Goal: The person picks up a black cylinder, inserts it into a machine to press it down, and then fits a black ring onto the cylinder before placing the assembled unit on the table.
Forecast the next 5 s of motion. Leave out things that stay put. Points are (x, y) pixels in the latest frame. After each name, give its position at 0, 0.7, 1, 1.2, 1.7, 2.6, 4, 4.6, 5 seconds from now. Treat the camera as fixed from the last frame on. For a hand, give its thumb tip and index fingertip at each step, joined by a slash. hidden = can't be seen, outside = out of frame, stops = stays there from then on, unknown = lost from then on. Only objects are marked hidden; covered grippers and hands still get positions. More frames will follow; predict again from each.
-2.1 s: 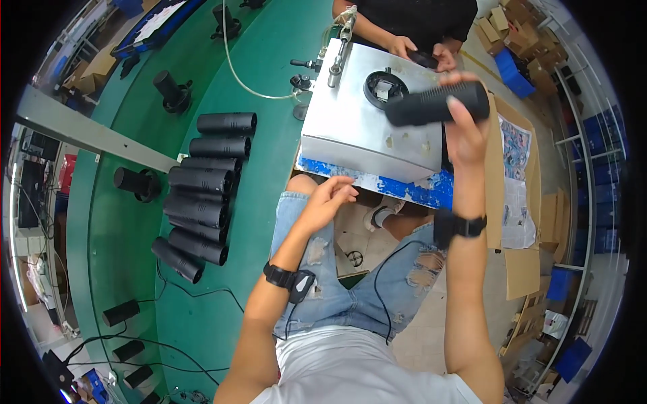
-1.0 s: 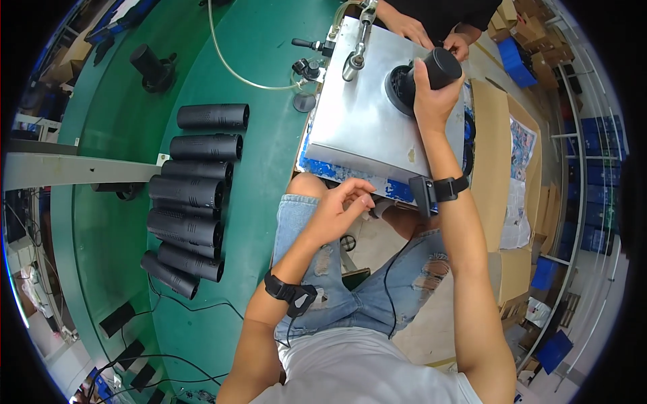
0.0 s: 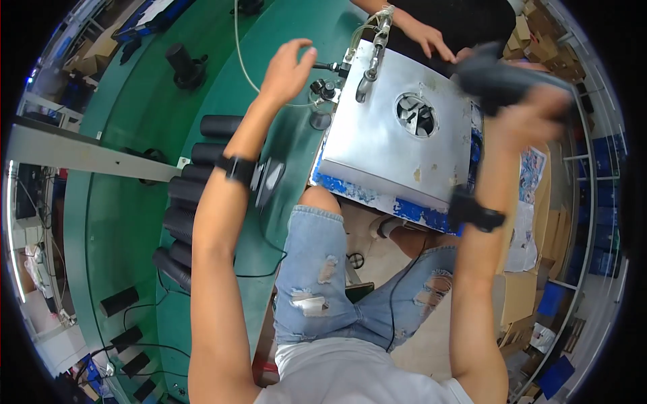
black perforated cylinder: (518, 86) (482, 222) (484, 247) (480, 268) (440, 262) (119, 236) (129, 196) stops
black perforated cylinder: (119, 301) (119, 301) (119, 301) (119, 301) (119, 301) (119, 301) (366, 345) (448, 290) (443, 257)
black plastic ring: (477, 73) (398, 280) (399, 301) (393, 304) (386, 286) (137, 232) (143, 198) stops
left hand: (314, 52)/(306, 43) (386, 329)/(381, 194) (395, 333)/(381, 272) (394, 316)/(353, 336) (295, 329)/(271, 324) (125, 205)/(111, 217) (385, 265)/(395, 192) (401, 283)/(401, 230) (388, 248)/(398, 210)
right hand: (550, 85)/(523, 68) (536, 330)/(522, 188) (526, 369)/(541, 229) (500, 387)/(542, 249) (432, 367)/(469, 252) (394, 258)/(391, 242) (408, 240)/(332, 221) (487, 225)/(451, 192) (459, 259)/(454, 187)

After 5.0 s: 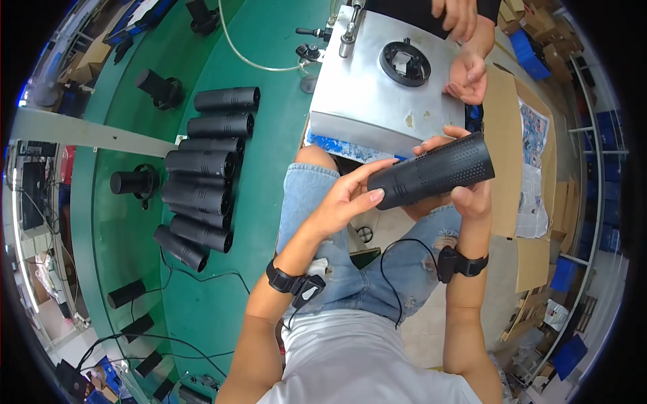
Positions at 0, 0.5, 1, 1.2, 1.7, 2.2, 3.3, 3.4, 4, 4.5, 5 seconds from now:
black perforated cylinder: (432, 172) (419, 41) (415, 44) (414, 43) (414, 45) (423, 46) (128, 198) (132, 197) (131, 183) stops
black perforated cylinder: (126, 294) (126, 294) (126, 294) (126, 294) (126, 294) (126, 294) (126, 294) (126, 294) (120, 264) (258, 301) (410, 176)
black plastic ring: (405, 64) (405, 64) (405, 64) (405, 64) (405, 64) (405, 64) (146, 201) (149, 200) (148, 175) stops
left hand: (383, 194)/(391, 158) (375, 183)/(384, 170) (375, 186)/(383, 177) (373, 186)/(381, 178) (307, 19)/(301, 17) (306, 30)/(299, 26) (128, 193)/(120, 205) (128, 191)/(120, 204) (116, 249)/(104, 252) (258, 266)/(273, 229) (378, 229)/(362, 184)
right hand: (459, 193)/(444, 125) (417, 49)/(430, 38) (409, 50)/(424, 36) (408, 50)/(412, 37) (410, 46)/(418, 40) (415, 44)/(420, 40) (371, 227)/(370, 208) (373, 228)/(373, 209) (374, 228)/(374, 213) (320, 248)/(296, 231) (455, 180)/(416, 142)

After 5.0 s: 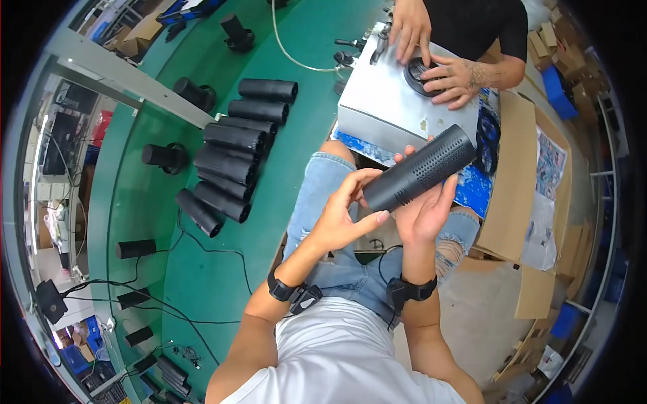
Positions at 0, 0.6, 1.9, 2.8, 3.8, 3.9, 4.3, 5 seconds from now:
black perforated cylinder: (420, 170) (408, 199) (458, 164) (475, 69) (459, 76) (463, 79) stops
left hand: (385, 212)/(377, 172) (371, 190)/(380, 189) (341, 255)/(337, 236) (407, 161)/(416, 147) (406, 160)/(413, 155) (407, 161)/(414, 155) (406, 163)/(412, 158) (371, 82)/(376, 79)
right hand: (459, 176)/(428, 142) (429, 215)/(423, 179) (472, 180)/(472, 146) (466, 65)/(472, 43) (434, 71)/(449, 71) (434, 72)/(447, 71) (448, 70)/(455, 57) (448, 46)/(447, 42)

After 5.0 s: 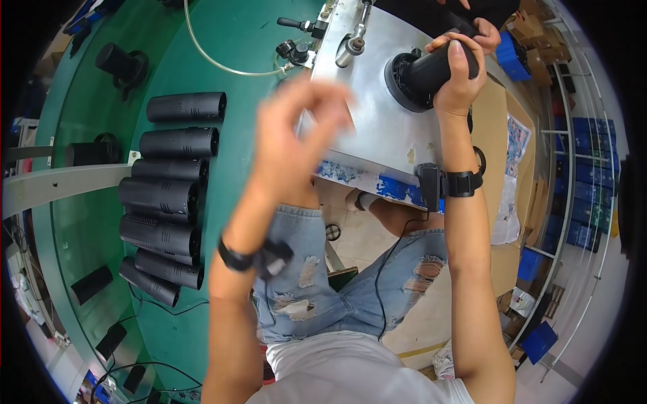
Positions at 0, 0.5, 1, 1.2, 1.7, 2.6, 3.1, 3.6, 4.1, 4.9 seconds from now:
black perforated cylinder: (441, 69) (441, 71) (559, 74) (342, 185) (82, 225) (82, 149) stops
black perforated cylinder: (91, 283) (91, 283) (91, 283) (91, 283) (91, 283) (76, 263) (326, 271) (448, 244) (433, 206) (444, 63)
black plastic ring: (410, 82) (410, 82) (520, 106) (250, 142) (101, 214) (102, 150) stops
left hand: (342, 106)/(348, 97) (290, 20)/(282, 23) (438, 165)/(441, 6) (316, 317)/(231, 263) (88, 201)/(74, 210) (60, 272)/(55, 274) (358, 300)/(358, 252) (402, 285)/(411, 259) (375, 220)/(397, 192) (379, 219)/(385, 195)

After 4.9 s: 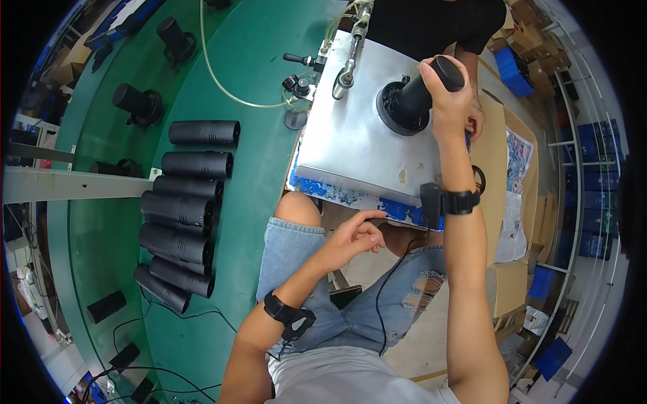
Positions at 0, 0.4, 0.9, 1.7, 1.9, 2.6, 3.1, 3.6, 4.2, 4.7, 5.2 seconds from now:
black perforated cylinder: (427, 89) (426, 89) (425, 93) (420, 85) (583, 76) (323, 243) (217, 217) (112, 200) (108, 185) stops
black perforated cylinder: (106, 306) (106, 306) (106, 306) (106, 306) (106, 306) (106, 306) (106, 306) (106, 306) (104, 258) (328, 278) (428, 239)
black plastic ring: (402, 108) (402, 108) (402, 108) (397, 105) (546, 62) (310, 338) (161, 249) (124, 213) (120, 187) stops
left hand: (376, 237)/(384, 215) (378, 244)/(386, 226) (365, 233)/(374, 218) (273, 62)/(267, 49) (276, 83)/(259, 39) (307, 372)/(241, 280) (230, 309)/(174, 267) (105, 213)/(93, 223) (91, 266)/(86, 267) (338, 295)/(334, 253) (387, 276)/(392, 250)
right hand: (419, 72)/(435, 61) (405, 76)/(419, 64) (408, 82)/(415, 75) (433, 60)/(443, 59) unknown

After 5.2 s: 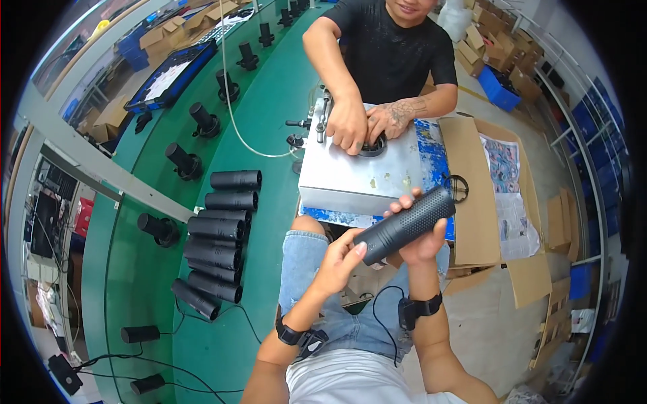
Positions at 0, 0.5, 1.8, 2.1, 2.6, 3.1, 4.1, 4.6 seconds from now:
black perforated cylinder: (404, 225) (421, 209) (367, 123) (371, 124) (367, 123) (291, 212) (146, 255) (146, 255)
black perforated cylinder: (141, 333) (141, 333) (141, 333) (141, 333) (141, 333) (141, 333) (141, 333) (143, 297)
left hand: (366, 247)/(372, 233) (389, 238)/(385, 204) (364, 221)/(371, 220) (315, 135)/(317, 133) (299, 124)/(294, 126) (358, 221)/(330, 180) (130, 258)/(118, 258) (132, 284)/(130, 291)
right hand: (444, 223)/(415, 192) (472, 215)/(454, 180) (364, 116)/(378, 109) (368, 118)/(382, 112) (368, 117)/(378, 111) (349, 203)/(353, 145) (363, 270)/(365, 257) (364, 269)/(364, 259)

